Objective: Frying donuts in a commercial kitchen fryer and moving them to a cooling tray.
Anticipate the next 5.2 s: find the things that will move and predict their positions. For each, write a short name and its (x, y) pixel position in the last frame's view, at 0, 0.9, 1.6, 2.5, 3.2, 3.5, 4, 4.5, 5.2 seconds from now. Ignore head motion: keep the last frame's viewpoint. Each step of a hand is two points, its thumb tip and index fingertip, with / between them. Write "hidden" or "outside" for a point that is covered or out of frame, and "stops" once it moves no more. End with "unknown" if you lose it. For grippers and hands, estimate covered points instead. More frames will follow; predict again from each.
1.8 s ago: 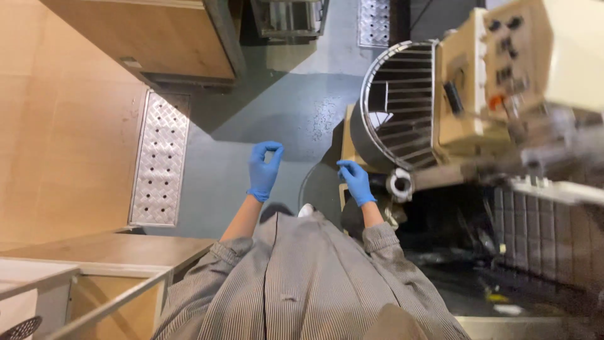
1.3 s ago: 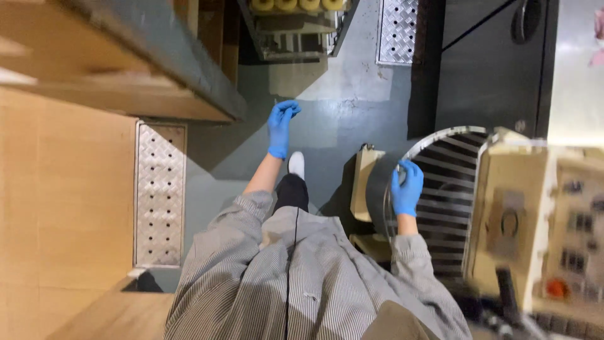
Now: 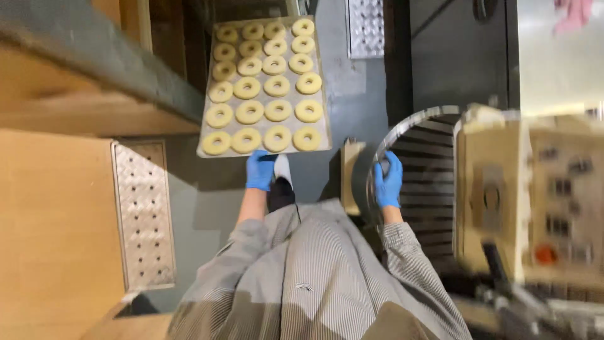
metal baking tray: (265, 90) outside outside outside outside outside outside outside outside
raw ring donut: (303, 27) outside outside outside outside outside outside outside outside
raw ring donut: (275, 31) outside outside outside outside outside outside outside outside
raw ring donut: (253, 31) outside outside outside outside outside outside outside outside
raw ring donut: (227, 34) outside outside outside outside outside outside outside outside
raw ring donut: (303, 44) outside outside outside outside outside outside outside outside
raw ring donut: (276, 47) outside outside outside outside outside outside outside outside
raw ring donut: (250, 49) outside outside outside outside outside outside outside outside
raw ring donut: (225, 52) outside outside outside outside outside outside outside outside
raw ring donut: (225, 71) outside outside outside outside outside outside outside outside
raw ring donut: (249, 66) outside outside outside outside outside outside outside outside
raw ring donut: (274, 64) outside outside outside outside outside outside outside outside
raw ring donut: (301, 63) outside outside outside outside hidden hidden hidden outside
raw ring donut: (221, 92) outside outside outside outside outside outside outside outside
raw ring donut: (247, 88) outside outside outside outside outside outside outside outside
raw ring donut: (277, 86) outside outside outside outside outside outside outside outside
raw ring donut: (309, 83) outside outside outside outside outside outside outside outside
raw ring donut: (219, 115) outside outside outside outside outside outside outside outside
raw ring donut: (249, 112) outside outside outside outside outside outside outside outside
raw ring donut: (277, 110) outside outside outside outside outside outside outside outside
raw ring donut: (309, 110) outside outside outside outside outside outside outside outside
raw ring donut: (216, 143) outside outside outside outside outside outside outside outside
raw ring donut: (246, 141) outside outside outside outside outside outside outside outside
raw ring donut: (277, 139) outside outside outside outside outside outside outside outside
raw ring donut: (307, 139) outside outside outside outside outside outside outside outside
left hand: (263, 152)/(264, 151) outside outside outside outside outside outside outside outside
right hand: (376, 165)/(386, 153) outside outside outside outside outside outside outside outside

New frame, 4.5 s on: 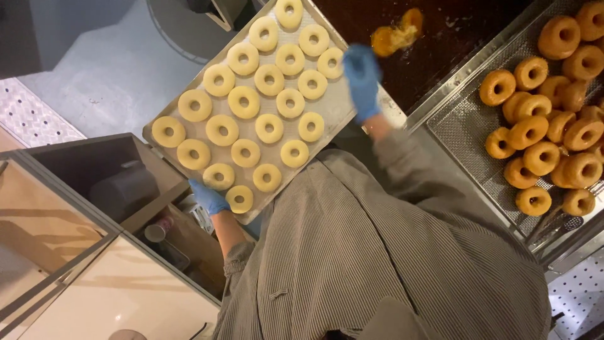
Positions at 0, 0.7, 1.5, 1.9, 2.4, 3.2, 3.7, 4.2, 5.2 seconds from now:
raw ring donut: (313, 40) (309, 47) (313, 41) (302, 52) (291, 51) (349, 21) outside stops
raw ring donut: (312, 84) (307, 91) (368, 33) outside stops
raw ring donut: (290, 59) (286, 66) (289, 61) (285, 65) (287, 62) (333, 28) (337, 9) stops
raw ring donut: hidden (316, 93) hidden hidden outside stops
left hand: (190, 179)/(197, 172) (189, 181)/(202, 174) (189, 179)/(198, 172) (190, 181)/(200, 172) (190, 180)/(201, 174) (189, 179)/(192, 171) (189, 183)/(203, 175) (189, 181)/(199, 172) (193, 178)/(211, 173)
right hand: (345, 60)/(349, 51) (340, 66)/(347, 58) (366, 26)/(377, 13) (321, 39)/(326, 39) (305, 36)/(314, 22) (336, 10)/outside (279, 7)/(286, 2) (260, 37)/(268, 23) (242, 47)/(242, 39)

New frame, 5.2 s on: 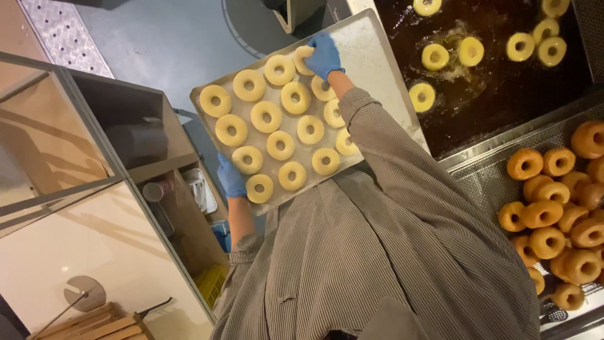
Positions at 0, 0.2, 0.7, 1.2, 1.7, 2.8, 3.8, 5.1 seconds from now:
metal baking tray: (310, 111) (310, 112) (299, 106) (300, 107) (302, 108) (300, 111) (299, 113) (297, 117)
raw ring donut: (304, 59) (316, 65) (392, 60) (445, 48) (445, 48) hidden hidden hidden
raw ring donut: (323, 87) (324, 88) (393, 61) hidden hidden hidden hidden hidden
raw ring donut: (335, 113) (338, 113) (336, 112) (338, 110) (352, 135) hidden hidden hidden
raw ring donut: (279, 70) (280, 71) (279, 69) (280, 66) (281, 66) (278, 66) (427, 59) hidden
raw ring donut: (295, 97) (296, 98) (295, 97) (296, 94) (296, 94) (294, 94) (428, 61) hidden
raw ring donut: (310, 129) (310, 130) (309, 129) (310, 126) (310, 127) (309, 126) (310, 127) (410, 95)
raw ring donut: (326, 161) (326, 162) (324, 161) (325, 159) (326, 159) (325, 159) (326, 159) (408, 101)
right hand: (307, 51)/(311, 45) (318, 59)/(320, 48) (389, 62)/(408, 42) (343, 102)/(350, 90) (354, 132)/(356, 113) (281, 62)/(287, 54) (428, 55)/(437, 45) (403, 101)/(423, 90)

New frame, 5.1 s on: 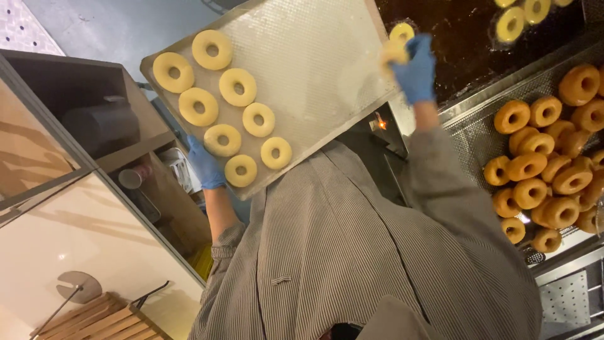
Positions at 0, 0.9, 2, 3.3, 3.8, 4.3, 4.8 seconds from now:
raw ring donut: (212, 50) (204, 55) (432, 6) hidden hidden hidden hidden
raw ring donut: (259, 120) (261, 117) (260, 119) (303, 141) hidden hidden hidden
raw ring donut: (276, 153) (278, 150) (278, 153) (292, 142) hidden hidden hidden
raw ring donut: (174, 73) (175, 68) (171, 70) (177, 67) (174, 69) (178, 64) (211, 115)
left hand: (188, 136)/(208, 131) (195, 135)/(214, 136) (191, 137)/(211, 132) (194, 134)/(207, 128) (199, 140)/(212, 139) stops
right hand: (387, 60)/(409, 45) (214, 43)/(220, 31) (283, 75)/(283, 63) (303, 141)/(295, 124) outside (179, 58)/(177, 44) (209, 110)/(198, 97)

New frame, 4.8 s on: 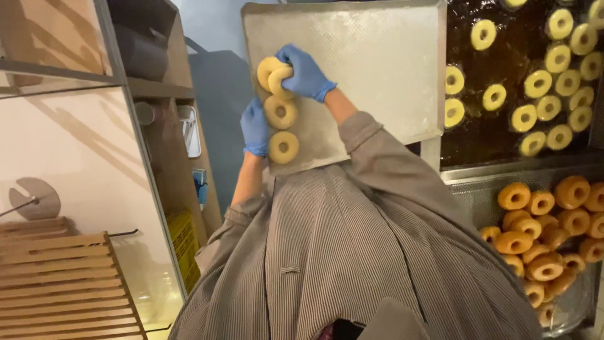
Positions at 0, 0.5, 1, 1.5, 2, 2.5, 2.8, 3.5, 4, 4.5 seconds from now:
metal baking tray: (347, 83) (348, 85) (344, 81) (340, 79) (349, 85) (357, 105) (340, 175) (382, 310) (441, 328) (417, 317)
raw ring donut: (281, 81) (477, 64) hidden hidden hidden hidden hidden hidden hidden hidden
raw ring donut: (271, 73) (473, 66) hidden hidden hidden hidden hidden hidden hidden hidden
raw ring donut: (280, 111) (277, 111) (279, 110) (286, 146) (444, 103) hidden hidden hidden hidden hidden
raw ring donut: (283, 147) (281, 147) (284, 147) (278, 144) (442, 104) hidden hidden hidden hidden hidden
left hand: (256, 100)/(259, 106) (253, 99)/(265, 106) (255, 98)/(265, 105) (256, 97)/(265, 103) (257, 93)/(266, 91) (256, 121)/(252, 117) (241, 170)/(234, 162) (322, 257)/(319, 255) (384, 313)/(389, 308) (346, 283)/(344, 279)
right hand: (281, 76)/(279, 60) (472, 58)/(494, 45) (279, 106)/(279, 92) (287, 145)/(283, 131) (438, 104)/(462, 86) (468, 147)/(505, 152) (372, 210)/(363, 198) outside/(372, 330) outside outside

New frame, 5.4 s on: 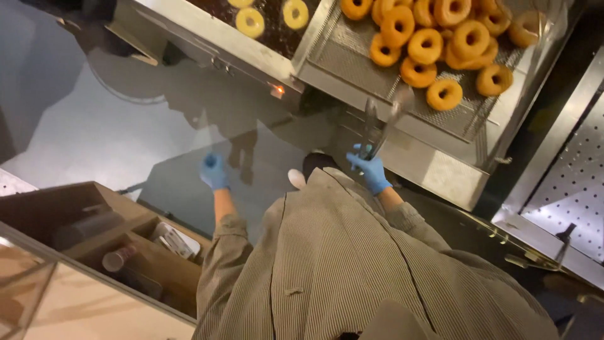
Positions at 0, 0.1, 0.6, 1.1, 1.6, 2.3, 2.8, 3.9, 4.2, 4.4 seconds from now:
metal tongs: (379, 127) (357, 80) outside outside outside outside outside outside outside outside
left hand: (218, 155)/(211, 153) (194, 123)/(190, 121) (97, 70)/(99, 64) (106, 131)/(111, 140) (32, 35)/(37, 36) outside outside outside outside outside
right hand: (349, 156)/(355, 147) (340, 121)/(349, 118) outside outside outside outside outside outside outside outside

